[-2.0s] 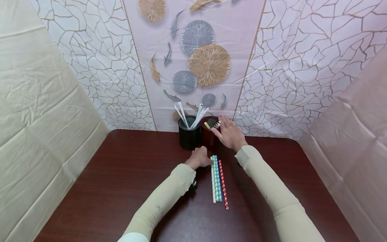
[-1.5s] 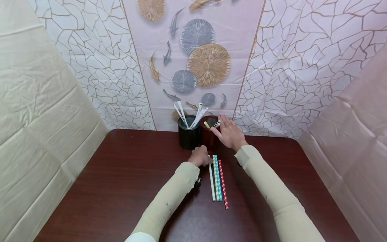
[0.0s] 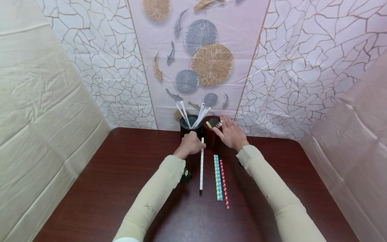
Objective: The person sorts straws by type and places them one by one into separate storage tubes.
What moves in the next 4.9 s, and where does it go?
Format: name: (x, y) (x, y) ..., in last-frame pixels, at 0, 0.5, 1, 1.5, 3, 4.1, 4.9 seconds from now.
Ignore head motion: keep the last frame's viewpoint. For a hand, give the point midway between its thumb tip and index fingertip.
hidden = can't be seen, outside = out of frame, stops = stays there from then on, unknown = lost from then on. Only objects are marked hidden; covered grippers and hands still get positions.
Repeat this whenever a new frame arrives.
white patterned paper straw: (202, 164) (200, 153) (200, 140) (203, 120) (211, 120) hidden hidden
left hand: (206, 146) (204, 137) (205, 123) (207, 102) (211, 99) (206, 116) (212, 145)

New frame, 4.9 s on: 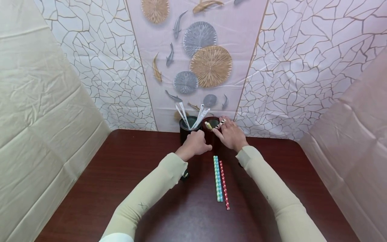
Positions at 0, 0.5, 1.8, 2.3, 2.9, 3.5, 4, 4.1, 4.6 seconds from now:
green striped paper straw: (216, 179) (216, 179) (214, 177) (212, 176) (211, 169) (201, 158) (195, 137) (194, 131) (194, 104)
left hand: (211, 146) (213, 156) (216, 160) (214, 158) (212, 151) (204, 142) (197, 119) (196, 114) (197, 88)

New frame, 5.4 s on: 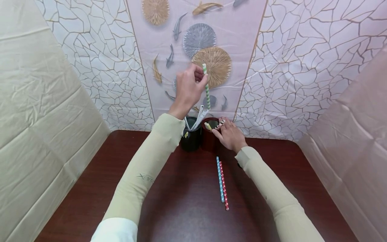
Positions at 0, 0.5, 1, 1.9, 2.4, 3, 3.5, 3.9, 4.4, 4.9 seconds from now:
green striped paper straw: (207, 87) (210, 106) (216, 123) hidden hidden hidden hidden hidden hidden hidden
left hand: (210, 75) (212, 93) (210, 104) (205, 126) (209, 142) (213, 160) (219, 163) stops

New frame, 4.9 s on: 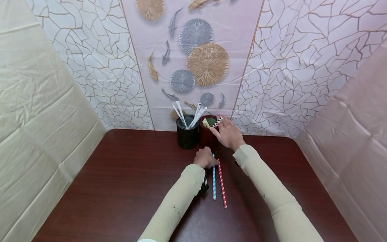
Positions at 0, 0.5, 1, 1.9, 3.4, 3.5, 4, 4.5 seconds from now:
blue patterned paper straw: (214, 177) (210, 174) (204, 169) (194, 156) (203, 91) (204, 90) (205, 97) hidden
left hand: (219, 161) (213, 158) (207, 154) (198, 141) (206, 78) (207, 77) (208, 86) (213, 101)

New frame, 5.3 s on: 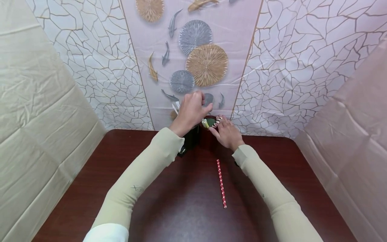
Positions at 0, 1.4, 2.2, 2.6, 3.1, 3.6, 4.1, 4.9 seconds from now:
red patterned paper straw: (221, 184) (221, 184) (221, 184) (221, 184) (218, 183) (214, 177) (203, 166) (192, 141)
left hand: (211, 104) (217, 154) (220, 167) (221, 167) (220, 166) (215, 160) (204, 150) (193, 125)

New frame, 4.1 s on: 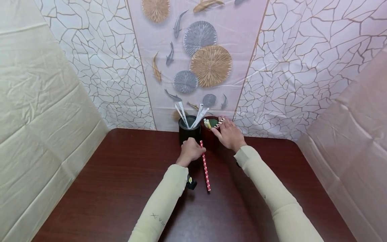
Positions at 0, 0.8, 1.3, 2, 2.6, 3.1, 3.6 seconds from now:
red patterned paper straw: (205, 166) (194, 141) (196, 113) (212, 81) (215, 101) (212, 122) hidden
left hand: (206, 151) (196, 125) (199, 98) (217, 68) (220, 89) (216, 103) (201, 106)

